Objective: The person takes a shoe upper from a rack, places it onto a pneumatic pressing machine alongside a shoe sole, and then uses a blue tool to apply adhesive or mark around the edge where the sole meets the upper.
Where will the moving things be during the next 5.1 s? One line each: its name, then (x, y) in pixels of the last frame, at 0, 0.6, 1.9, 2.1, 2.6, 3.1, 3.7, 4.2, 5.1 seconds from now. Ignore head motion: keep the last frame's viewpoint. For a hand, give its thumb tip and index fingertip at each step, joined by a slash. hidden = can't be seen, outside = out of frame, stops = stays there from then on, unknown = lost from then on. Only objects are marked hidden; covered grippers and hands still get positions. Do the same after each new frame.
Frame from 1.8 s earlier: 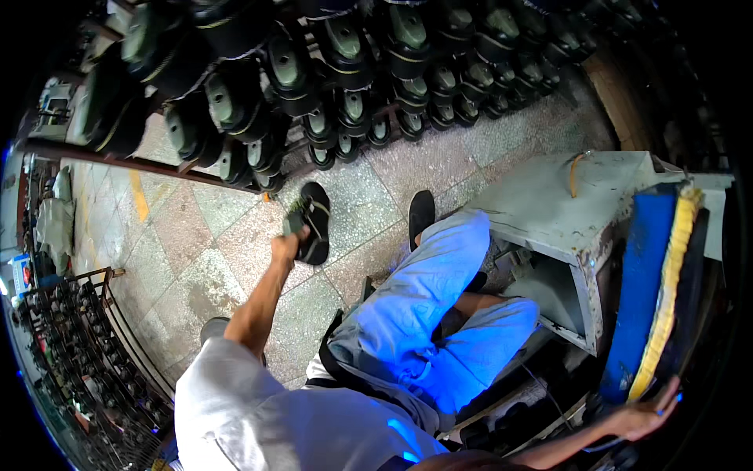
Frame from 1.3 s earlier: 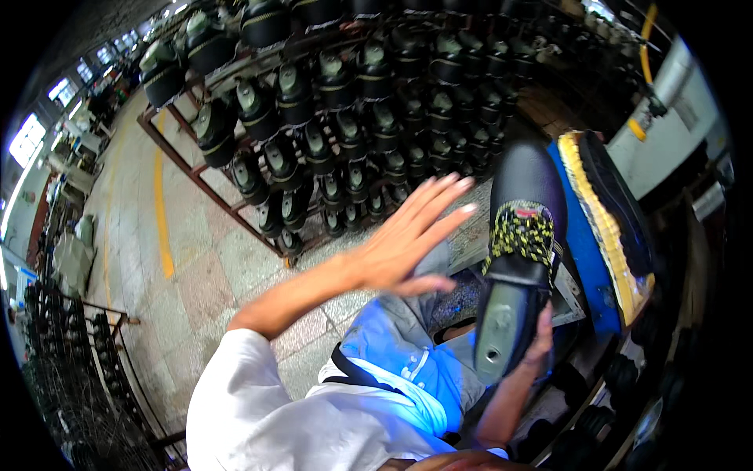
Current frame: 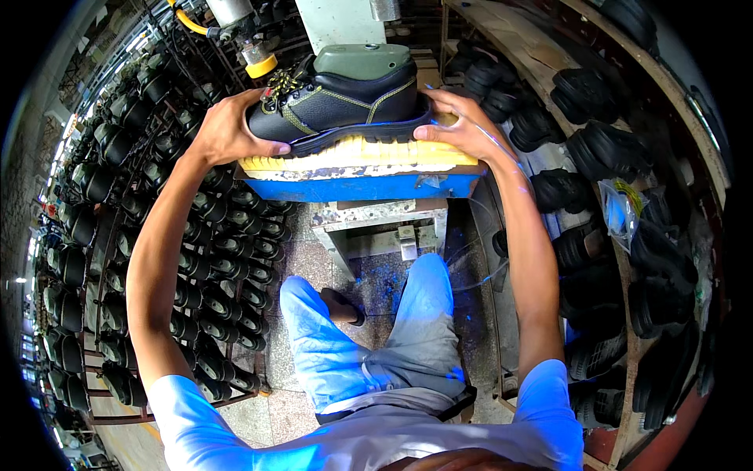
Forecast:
black shoe upper on green last: (335, 99) (337, 100) (326, 127) (329, 150) (359, 145) (311, 129) (343, 107) (336, 128) (376, 92)
blue marking pen: (482, 130) (489, 131) (506, 176) (459, 228) (438, 243) (380, 187) (449, 177) (418, 208) (499, 187)
black rubber shoe sole: (351, 135) (337, 138) (336, 156) (336, 186) (360, 184) (312, 172) (344, 130) (338, 160) (379, 128)
blue and yellow rotating press platform: (362, 171) (350, 169) (357, 182) (333, 200) (362, 204) (336, 182) (353, 165) (352, 197) (375, 162)
left hand: (283, 147)/(262, 88) (257, 136)/(265, 97) (278, 180)/(261, 146) (342, 253)/(348, 234) (408, 265)/(414, 249) (308, 214)/(271, 211) (273, 172)/(242, 163) (290, 228)/(286, 203) (250, 142)/(260, 135)
right hand: (414, 135)/(418, 89) (417, 130)/(419, 93) (485, 149)/(466, 129) (448, 212)/(420, 192) (416, 223)/(391, 210) (365, 176)/(339, 169) (424, 145)/(407, 137) (387, 180)/(366, 170) (468, 155)/(460, 144)

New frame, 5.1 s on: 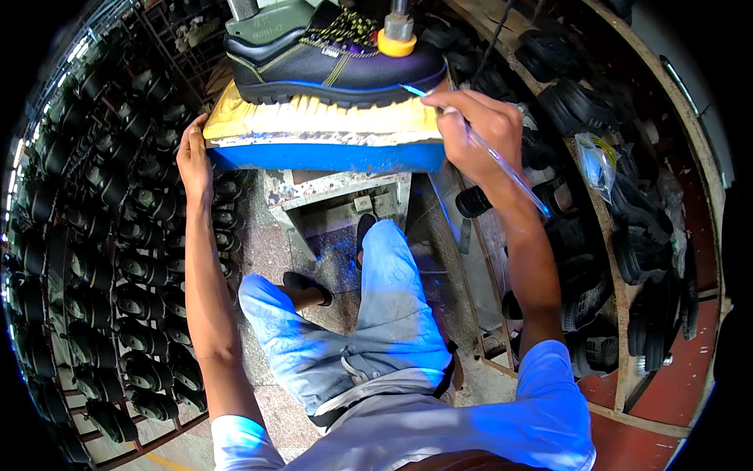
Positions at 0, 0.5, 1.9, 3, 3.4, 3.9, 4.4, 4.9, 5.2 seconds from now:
black shoe upper on green last: (329, 57) (320, 70) (276, 233) hidden hidden hidden hidden hidden hidden
black shoe upper on green last: hidden hidden hidden hidden (204, 381) (248, 355) (338, 312) (252, 72) (302, 59)
blue marking pen: (480, 141) (540, 176) hidden hidden hidden (334, 359) (449, 277) (439, 88) (450, 97)
black rubber shoe sole: (333, 94) (311, 112) (321, 79) (274, 87) (274, 87) (274, 87) (274, 87) (305, 88) (303, 101)
blue and yellow rotating press platform: (329, 132) (313, 142) (311, 129) stops
left hand: (194, 124)/(205, 115) (211, 90)/(219, 83) (301, 276)/(226, 248) (215, 374)/(201, 375) (198, 367)/(198, 381) (270, 402)/(264, 392) (257, 253)/(271, 218) (205, 145)/(164, 86) (249, 121)/(216, 75)
right hand: (445, 110)/(434, 98) (510, 142)/(490, 132) (412, 64)/(418, 40) (464, 37)/(469, 30) (482, 39)/(461, 18) (291, 367)/(274, 319) (381, 313)/(326, 271) (368, 100)/(364, 49) (370, 99)/(367, 58)

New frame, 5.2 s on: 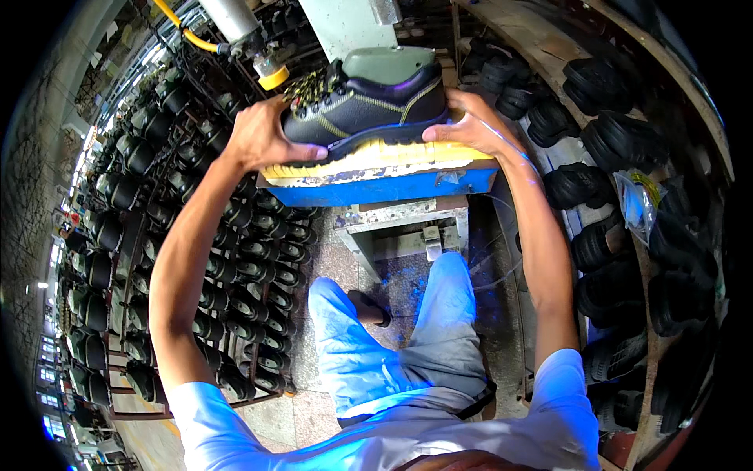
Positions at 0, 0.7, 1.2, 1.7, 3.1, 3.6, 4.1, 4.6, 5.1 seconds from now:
black shoe upper on green last: (365, 101) (355, 104) (356, 102) (358, 105) (374, 158) (322, 159) (399, 106) (360, 117) (388, 100)
blue marking pen: (500, 137) (504, 131) (498, 126) (502, 131) (450, 244) (418, 194) (476, 200) (416, 194) (472, 186)
black rubber shoe sole: (371, 137) (363, 139) (363, 136) (363, 138) (378, 191) (338, 158) (383, 124) (375, 132) (399, 116)
blue and yellow rotating press platform: (379, 173) (374, 173) (377, 168) (377, 170) (381, 213) (365, 184) (380, 169) (379, 178) (399, 162)
left hand: (320, 154)/(292, 110) (285, 147)/(290, 103) (281, 139)/(282, 106) (283, 137)/(283, 105) (431, 261)/(428, 243) (308, 208)/(276, 202) (292, 150)/(277, 140) (288, 213)/(292, 193) (270, 176)/(282, 161)
right hand: (425, 139)/(425, 99) (431, 134)/(436, 96) (427, 131)/(432, 94) (431, 121)/(437, 96) (429, 224)/(408, 209) (380, 170)/(356, 167) (447, 163)/(428, 154) (375, 166)/(360, 157) (437, 147)/(426, 134)

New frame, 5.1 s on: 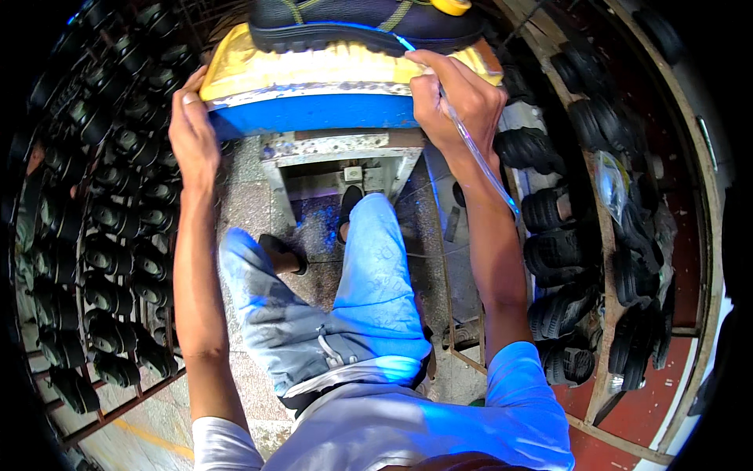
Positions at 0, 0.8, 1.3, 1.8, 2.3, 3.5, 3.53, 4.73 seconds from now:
black shoe upper on green last: (359, 14) (345, 34) (327, 3) outside (193, 290) hidden hidden hidden
black shoe upper on green last: hidden hidden hidden hidden hidden (161, 263) (161, 262) (303, 163)
blue marking pen: (459, 124) (559, 172) (454, 172) (490, 71) hidden hidden hidden (520, 122)
black rubber shoe sole: (359, 38) (322, 74) (333, 49) (343, 41) (315, 29) stops
blue and yellow rotating press platform: (347, 88) (322, 111) (316, 88) (331, 81) stops
left hand: (186, 91)/(203, 74) (218, 33)/(229, 25) (246, 158)/(242, 136) (379, 31)/outside (224, 296)/(166, 285) (161, 249)/(159, 259) (160, 249)/(159, 258) (207, 152)/(172, 76)
right hand: (424, 72)/(415, 54) (534, 119)/(517, 103) (394, 87)/(398, 60) (413, 51)/(414, 35) (425, 38)/(433, 14) (535, 35)/(509, 10) (547, 44)/(520, 14) (472, 68)/(447, 30)

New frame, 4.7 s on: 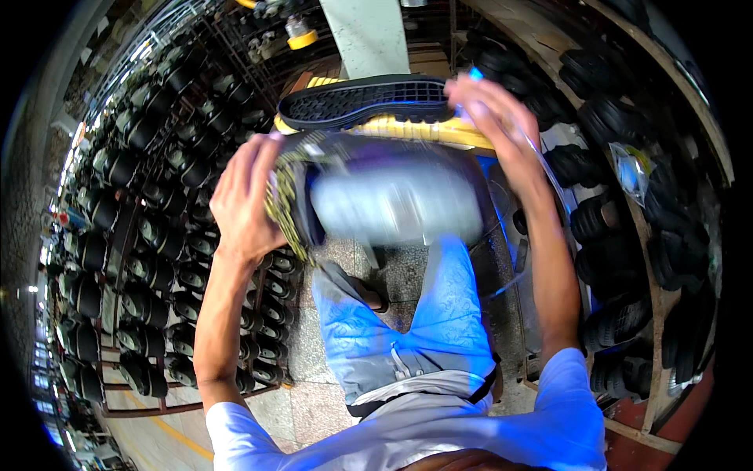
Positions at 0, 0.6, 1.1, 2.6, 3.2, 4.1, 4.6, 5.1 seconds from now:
black shoe upper on green last: (371, 194) (386, 71) (370, 77) (354, 112) (385, 119) (367, 100) (370, 111) (421, 83)
blue marking pen: (524, 139) (505, 113) (514, 111) (519, 164) (468, 190) (476, 148) (442, 173) (455, 156)
black rubber shoe sole: (367, 101) (386, 103) (372, 111) (363, 138) (386, 156) (370, 110) (372, 130) (408, 94)
blue and yellow rotating press platform: (388, 132) (388, 132) (384, 144) (376, 160) (389, 181) (373, 146) (385, 174) (401, 136)
left hand: (303, 188)/(276, 137) (346, 113)/(332, 61) (297, 110)/(303, 75) (322, 177)/(312, 151) (442, 222)/(448, 206) (302, 151)/(277, 139) (339, 194)/(335, 178) (283, 143)/(291, 129)
right hand: (469, 108)/(457, 80) (439, 111)/(441, 76) (441, 111)/(445, 76) (508, 144)/(481, 129) (447, 169)/(426, 162) (447, 113)/(434, 104) (417, 148)/(398, 139) (417, 113)/(407, 103)

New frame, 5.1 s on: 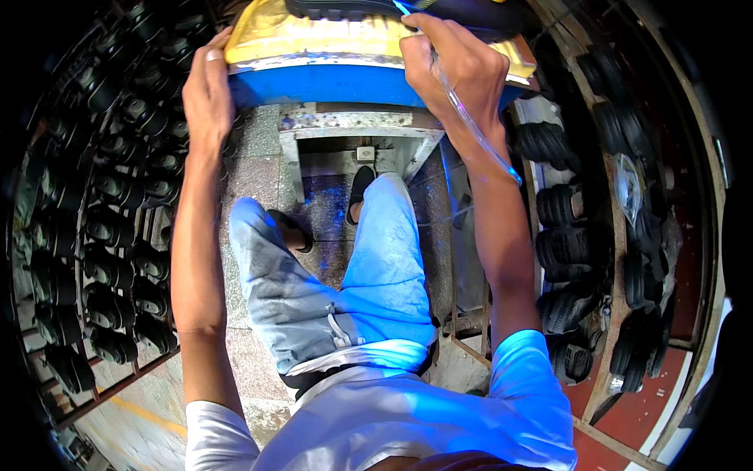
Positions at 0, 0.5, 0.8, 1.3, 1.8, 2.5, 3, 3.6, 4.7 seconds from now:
black shoe upper on green last: (424, 6) outside (374, 13) outside outside (202, 227) hidden hidden hidden
black shoe upper on green last: hidden hidden hidden hidden hidden hidden (178, 162) (219, 207) outside
blue marking pen: (456, 104) (550, 142) (581, 170) (510, 177) (505, 65) (262, 118) (194, 156) (292, 198) (521, 73)
black rubber shoe sole: (400, 14) (387, 36) (350, 53) (381, 19) (380, 12) (280, 11) (280, 11) (280, 11) (357, 25)
blue and yellow rotating press platform: (371, 61) (365, 77) (347, 84) (364, 55) (347, 51) stops
left hand: (213, 50)/(228, 33) (219, 17)/(234, 13) outside (232, 100)/(238, 86) (363, 9)/outside (216, 238)/(191, 211) (170, 266)/(164, 256) (215, 235)/(180, 185) (294, 12)/outside
right hand: (421, 36)/(411, 21) (528, 95)/(524, 82) (556, 117)/(552, 106) (471, 93)/(466, 64) (417, 35)/(460, 21) (381, 93)/(365, 59) (170, 173)/(173, 152) (246, 214)/(244, 173) (439, 45)/(442, 10)

